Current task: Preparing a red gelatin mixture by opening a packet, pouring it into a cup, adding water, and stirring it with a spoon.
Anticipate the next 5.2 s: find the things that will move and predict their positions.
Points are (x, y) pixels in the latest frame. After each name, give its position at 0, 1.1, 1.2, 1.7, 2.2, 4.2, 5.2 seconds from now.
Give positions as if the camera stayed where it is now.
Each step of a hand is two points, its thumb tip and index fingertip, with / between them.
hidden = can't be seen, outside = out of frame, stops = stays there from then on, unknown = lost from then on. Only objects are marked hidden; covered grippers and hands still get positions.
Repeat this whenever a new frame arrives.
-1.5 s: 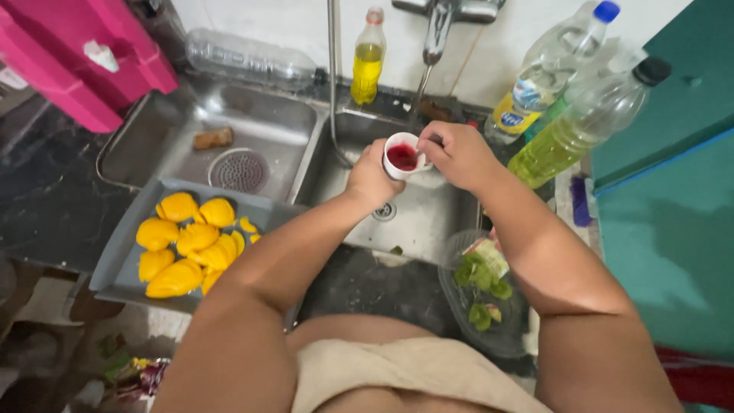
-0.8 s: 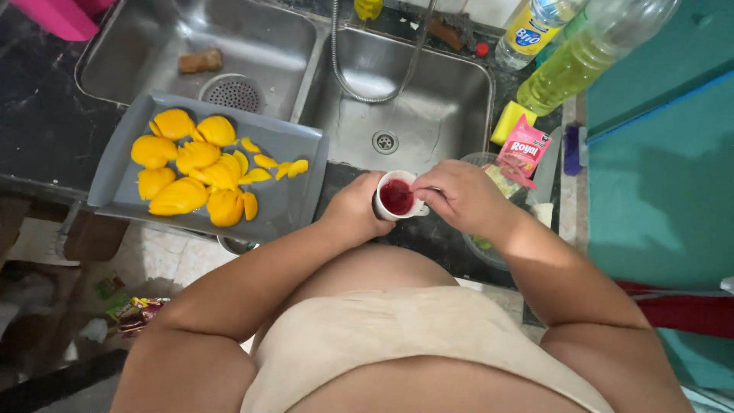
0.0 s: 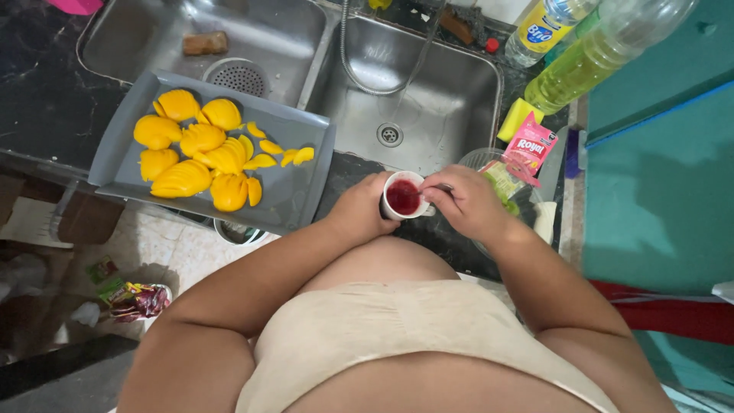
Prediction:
metal spoon: (429, 190) (431, 196) (427, 189) (452, 178) (427, 197) (439, 184) (432, 182)
left hand: (400, 225)/(397, 178) (402, 223)/(400, 174) (402, 224)/(401, 174) (399, 226)/(400, 177) (400, 225)/(399, 175) (494, 88)/(497, 40) (411, 223)/(404, 169)
right hand: (423, 189)/(423, 187) (435, 202)/(432, 195) (429, 190)/(429, 188) (479, 163)/(472, 167) (434, 207)/(432, 197) (431, 181)/(430, 179) (428, 175)/(429, 182)

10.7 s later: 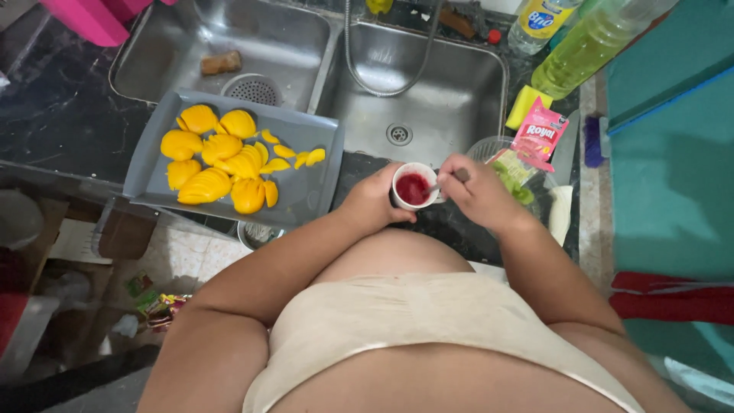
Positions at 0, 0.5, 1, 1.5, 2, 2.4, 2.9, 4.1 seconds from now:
metal spoon: (439, 185) (439, 182) (441, 176) (441, 175) (441, 180) (440, 177) (462, 172) (460, 171)
right hand: (443, 168)/(442, 175) (442, 170)/(442, 176) (442, 170)/(442, 177) (439, 170)/(440, 178) (440, 172)/(441, 179) (441, 170)/(441, 178) (490, 155)/(483, 160) (487, 149)/(483, 156)

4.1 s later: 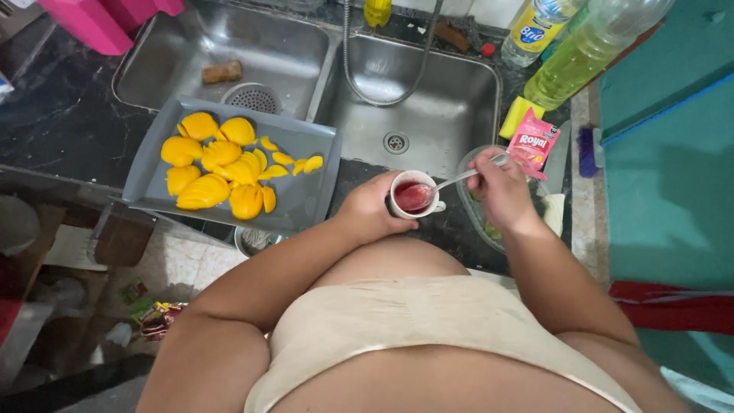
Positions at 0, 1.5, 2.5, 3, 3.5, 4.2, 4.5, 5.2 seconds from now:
white cup with handle: (413, 195) outside outside outside outside outside outside outside
metal spoon: (454, 179) hidden outside outside outside outside outside outside
left hand: (422, 228)/(412, 173) outside outside outside outside outside outside outside

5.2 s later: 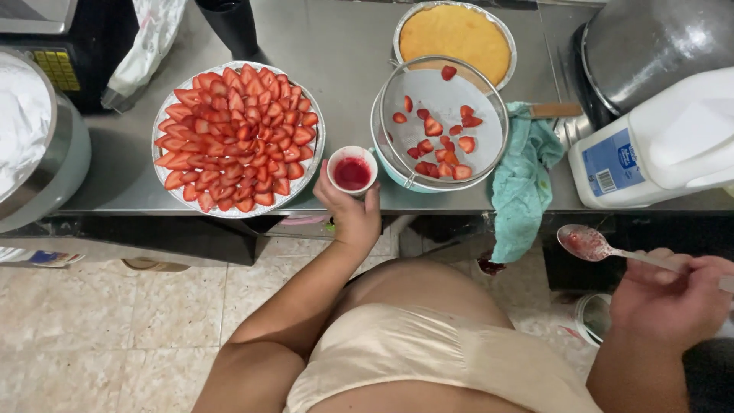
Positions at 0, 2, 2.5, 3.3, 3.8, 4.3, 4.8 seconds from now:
metal spoon: (637, 257) hidden hidden outside outside outside outside

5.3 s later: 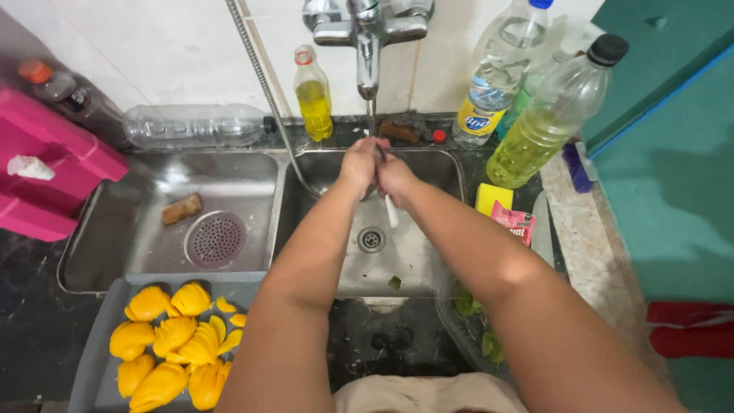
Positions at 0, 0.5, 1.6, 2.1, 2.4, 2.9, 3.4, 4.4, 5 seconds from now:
metal spoon: (388, 201) (366, 168) (354, 188) (351, 178) (362, 174) (364, 178) (367, 182) (370, 172) (378, 166)
dark gray scouring pad: (411, 120) (400, 117) (365, 173) (368, 163) (370, 143) (370, 149) (372, 149) (404, 216) (404, 216)
left hand: (376, 136)/(386, 146) (367, 179)/(377, 186) (351, 189)/(350, 193) (342, 184)/(342, 190) (359, 179)/(364, 189) (369, 189)/(376, 202) (371, 196)/(379, 205) (389, 191)/(383, 186) (376, 150)/(380, 134)
right hand: (375, 162)/(370, 170) (396, 122)/(399, 122) (375, 183)/(366, 154) (358, 164)/(356, 157) (369, 129)/(369, 128) (370, 134)/(375, 136) (369, 134)/(376, 136) (362, 148)/(366, 137) (372, 147)/(365, 140)

